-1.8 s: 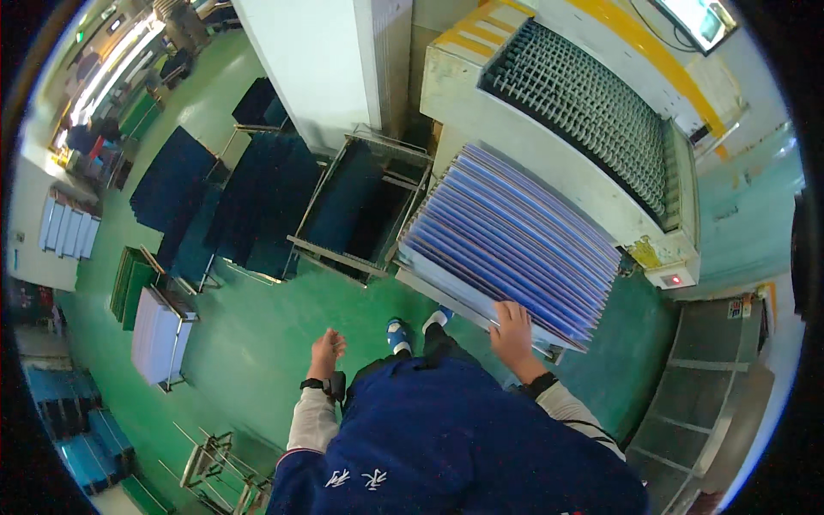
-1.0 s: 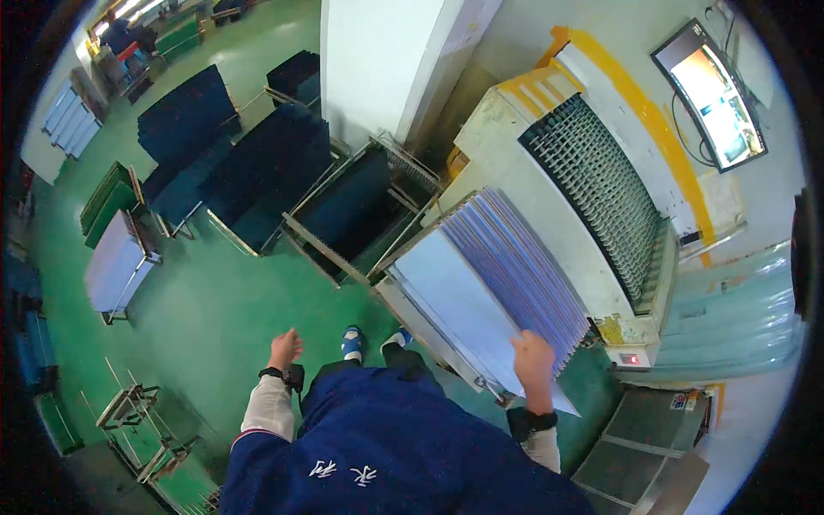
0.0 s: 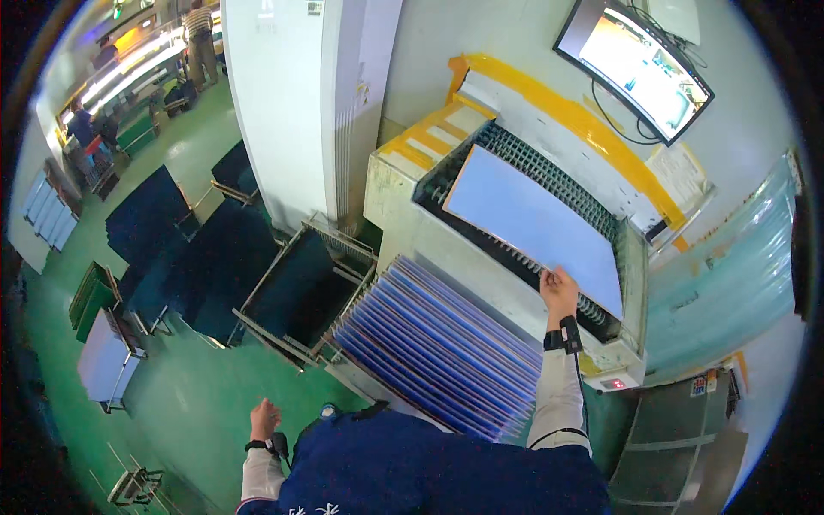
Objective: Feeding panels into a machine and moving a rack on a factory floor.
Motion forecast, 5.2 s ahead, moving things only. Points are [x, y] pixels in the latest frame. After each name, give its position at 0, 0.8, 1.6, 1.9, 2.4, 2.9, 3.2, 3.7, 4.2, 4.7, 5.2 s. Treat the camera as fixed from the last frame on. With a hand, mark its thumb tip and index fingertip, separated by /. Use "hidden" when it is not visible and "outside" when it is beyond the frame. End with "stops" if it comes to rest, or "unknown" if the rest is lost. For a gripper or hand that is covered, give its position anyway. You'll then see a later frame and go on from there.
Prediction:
light blue panel: [541, 224] [549, 201] [532, 188] stops
light blue panel: hidden hidden hidden [384, 394] [364, 395] [379, 396] [378, 393] [422, 352] [545, 268] [545, 237] [546, 224]
left hand: [264, 400]/[270, 405] [261, 412]/[268, 417] [269, 424]/[274, 425] [269, 415]/[276, 419] [257, 424]/[263, 428] [253, 427]/[259, 432] [250, 427]/[257, 431] [276, 404]/[281, 410] [280, 399]/[283, 406] [275, 412]/[280, 418] [279, 411]/[284, 416]
right hand: [560, 268]/[558, 266] [531, 242]/[542, 232] [491, 270]/[492, 262] [401, 379]/[398, 372] [388, 415]/[385, 397] [415, 412]/[420, 407] [418, 414]/[425, 408] [517, 396]/[523, 391] [576, 323]/[577, 316] [545, 272]/[542, 269] [543, 259]/[530, 259]

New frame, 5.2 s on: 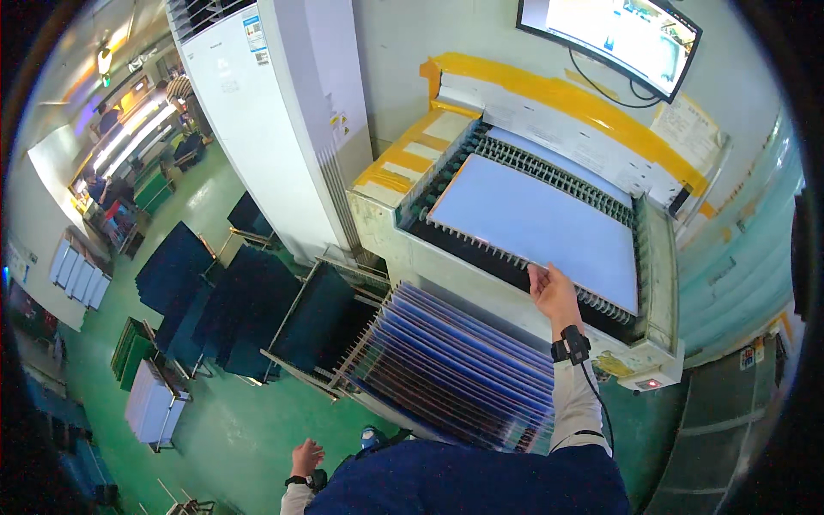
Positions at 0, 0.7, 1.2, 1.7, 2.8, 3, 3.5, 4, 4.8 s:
light blue panel: [541, 227] [509, 213] stops
light blue panel: hidden hidden [384, 424] [368, 430] [368, 425] [384, 419] [388, 417] [381, 424] [533, 269]
left hand: [309, 440]/[315, 444] [318, 447]/[317, 445] [307, 441]/[313, 445] [296, 447]/[303, 452] [290, 451]/[296, 455] [291, 450]/[298, 454] [299, 446]/[305, 449] [306, 440]/[310, 444] [311, 428]/[315, 433]
right hand: [550, 263]/[536, 265] [513, 306]/[502, 308] [415, 426]/[417, 414] [410, 437]/[411, 418] [413, 437]/[422, 422] [433, 437]/[443, 430] [440, 434]/[446, 433] [460, 437]/[472, 425] [577, 321]/[581, 315]

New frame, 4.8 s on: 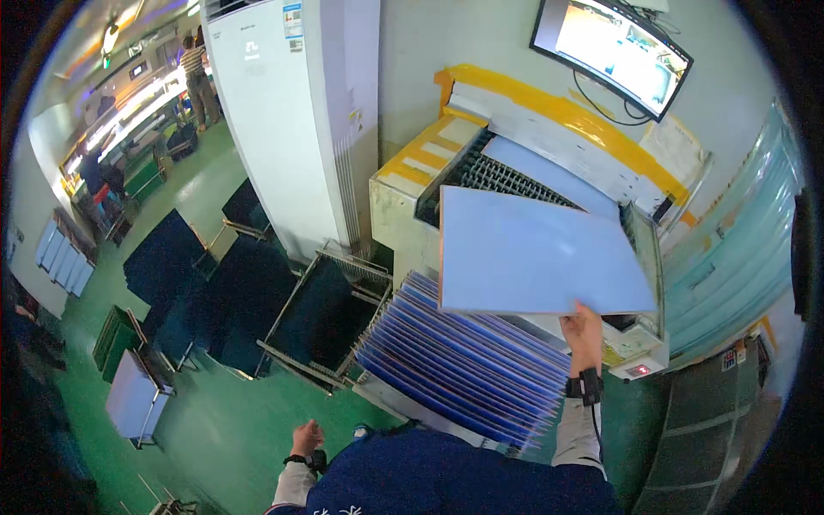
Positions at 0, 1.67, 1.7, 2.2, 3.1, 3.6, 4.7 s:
light blue panel: [543, 255] [541, 209] stops
light blue panel: hidden hidden hidden hidden [399, 410] [400, 404] [530, 269]
left hand: [312, 421]/[315, 426] [305, 432]/[310, 436] [305, 432]/[310, 436] [301, 436]/[304, 439] [289, 438]/[295, 442] [288, 440]/[294, 445] [305, 422]/[309, 428]
right hand: [578, 305]/[581, 300] [500, 298]/[491, 302] [494, 304]/[485, 308] [426, 393]/[427, 384] [421, 419]/[424, 408] [429, 415]/[432, 409] [579, 331]/[580, 331]

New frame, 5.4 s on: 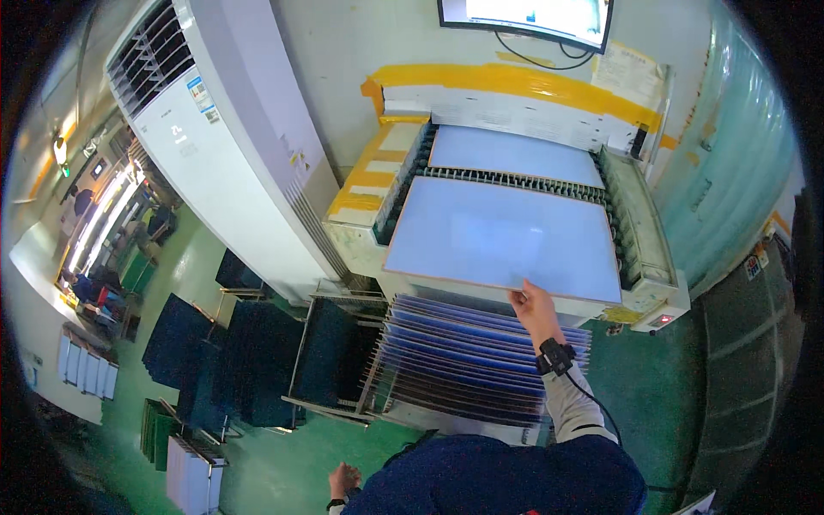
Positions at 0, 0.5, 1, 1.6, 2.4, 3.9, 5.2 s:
light blue panel: [505, 237] [506, 224] [513, 157] stops
light blue panel: hidden hidden hidden hidden [389, 436] [483, 314] [510, 242]
left hand: [342, 463]/[349, 468] [341, 468]/[349, 471] [347, 469]/[353, 472] [350, 474]/[353, 476] [339, 480]/[346, 483] [347, 462]/[354, 465] [345, 467]/[351, 470]
right hand: [528, 280]/[523, 283] [530, 272]/[519, 276] [522, 283]/[512, 287] [452, 400]/[452, 395] [444, 424]/[440, 407] [579, 316]/[578, 309] [533, 292]/[528, 294]

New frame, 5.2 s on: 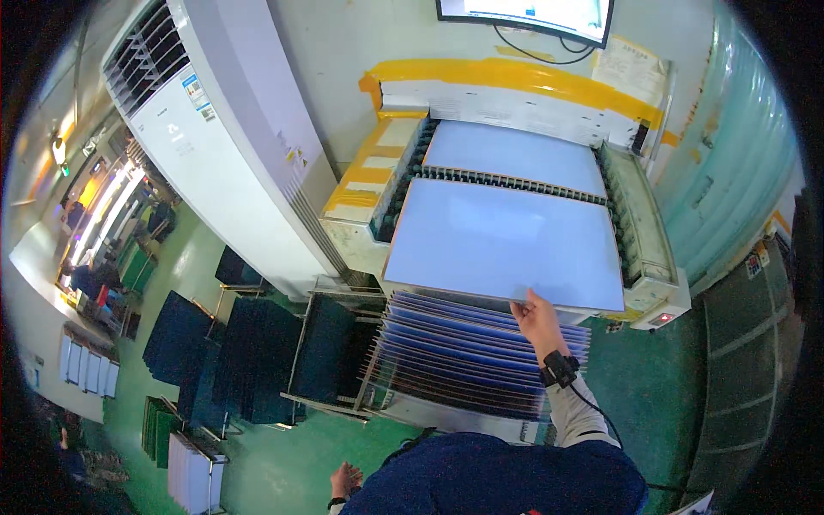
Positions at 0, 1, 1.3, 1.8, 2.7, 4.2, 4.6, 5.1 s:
light blue panel: [507, 239] [507, 226] [506, 159] stops
light blue panel: hidden hidden hidden [437, 410] [433, 423] [515, 294] [508, 277] [500, 254]
right hand: [532, 289]/[527, 291] [530, 275]/[521, 280] [483, 340]/[480, 347] [455, 404]/[456, 395] [459, 429]/[453, 411] [605, 317]/[604, 317] [561, 321]/[562, 319] [537, 304]/[534, 305]

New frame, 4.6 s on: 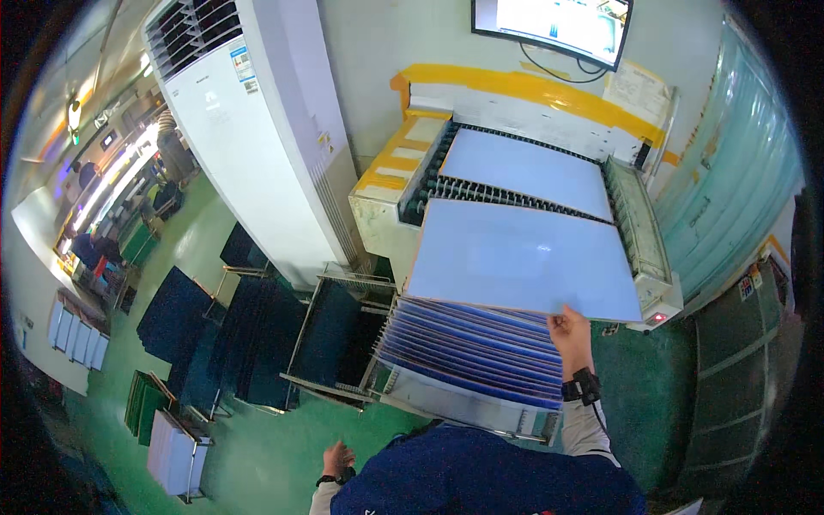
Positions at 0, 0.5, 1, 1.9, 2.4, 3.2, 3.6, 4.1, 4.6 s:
light blue panel: [523, 257] [517, 236] [521, 225] [522, 216] [505, 208] stops
left hand: [340, 442]/[345, 446] [341, 441]/[347, 446] [341, 442]/[347, 448] [343, 450]/[350, 455] [339, 450]/[346, 454] [333, 456]/[339, 459] stops
right hand: [566, 307]/[567, 305] [543, 291]/[541, 292] [545, 280]/[542, 281] [544, 271]/[538, 273] [458, 371]/[460, 365] [459, 396]/[455, 373] [457, 400]/[450, 380] [466, 396]/[468, 391] [473, 389]/[478, 387]

